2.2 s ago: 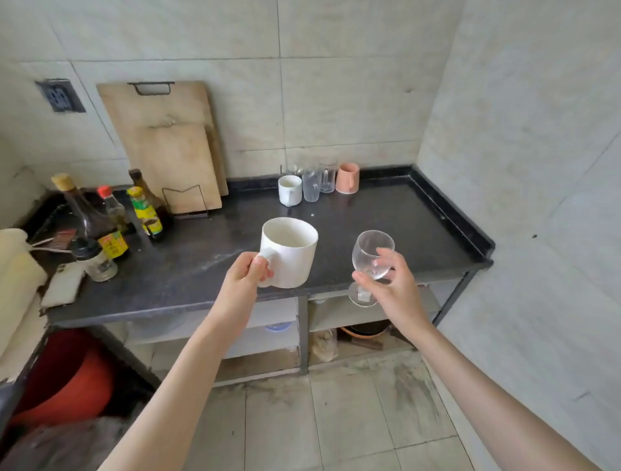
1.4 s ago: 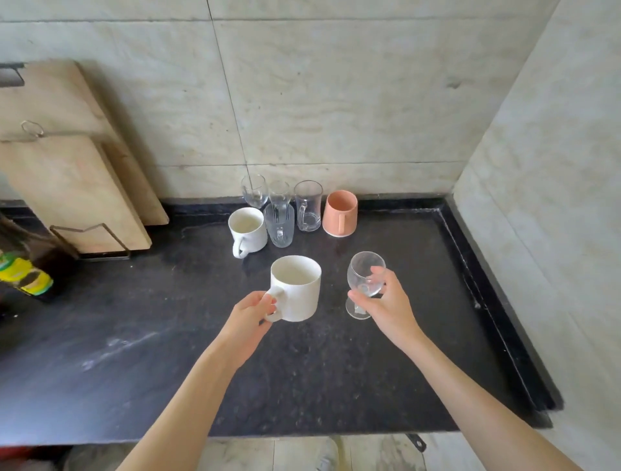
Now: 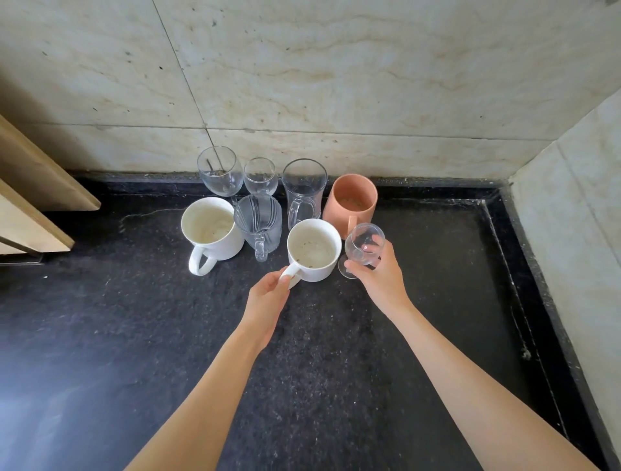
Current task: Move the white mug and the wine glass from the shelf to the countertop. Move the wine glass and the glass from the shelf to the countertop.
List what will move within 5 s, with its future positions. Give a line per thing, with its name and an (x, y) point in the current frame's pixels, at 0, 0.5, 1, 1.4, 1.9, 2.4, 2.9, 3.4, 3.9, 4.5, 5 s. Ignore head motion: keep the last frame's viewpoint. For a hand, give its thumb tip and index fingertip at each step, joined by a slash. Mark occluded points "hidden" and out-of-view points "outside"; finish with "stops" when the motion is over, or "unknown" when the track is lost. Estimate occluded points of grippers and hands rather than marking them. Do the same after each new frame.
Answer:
left hand: (288, 276)/(296, 272) (245, 313)/(248, 289) outside unknown
right hand: (343, 259)/(368, 232) (322, 296)/(333, 263) outside unknown

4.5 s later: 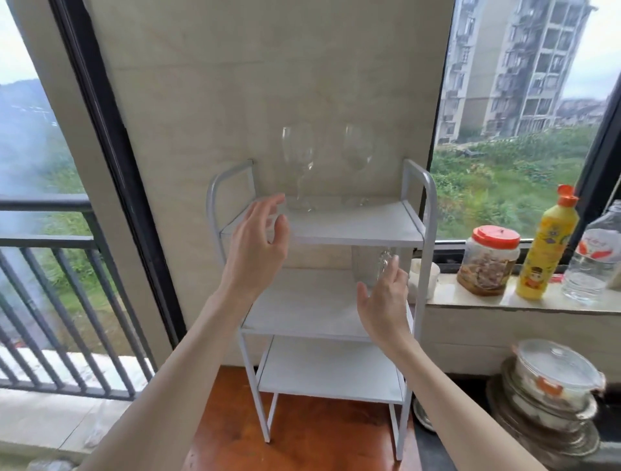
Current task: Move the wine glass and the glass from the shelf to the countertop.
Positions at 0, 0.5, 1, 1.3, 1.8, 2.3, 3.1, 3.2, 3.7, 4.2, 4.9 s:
clear wine glass: (300, 160) (300, 158) (293, 167) (284, 182) (361, 443) hidden hidden hidden hidden hidden hidden
patterned glass mug with handle: (372, 267) (370, 268) (367, 274) (362, 299) outside hidden hidden hidden hidden hidden hidden
left hand: (283, 214)/(287, 192) (314, 151)/(279, 147) (310, 155)/(286, 153) (304, 166)/(286, 161) (408, 443)/(361, 359) unknown
right hand: (362, 284)/(395, 257) (364, 266)/(363, 278) (368, 265)/(368, 285) (369, 293)/(372, 318) outside unknown

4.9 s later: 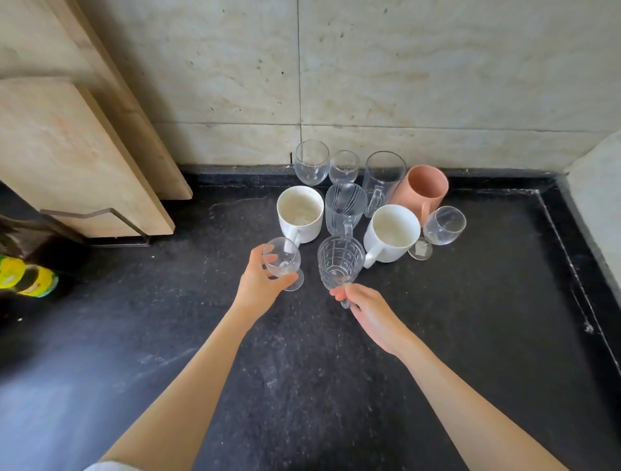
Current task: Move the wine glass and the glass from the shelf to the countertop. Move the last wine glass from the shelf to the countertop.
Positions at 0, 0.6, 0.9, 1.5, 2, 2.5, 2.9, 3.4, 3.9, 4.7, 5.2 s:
left hand: (297, 273)/(273, 245) (299, 278)/(273, 244) (254, 273)/(238, 234) outside unknown
right hand: (343, 293)/(332, 303) (345, 281)/(340, 290) (351, 265)/(359, 244) (57, 397)/(25, 314) unknown

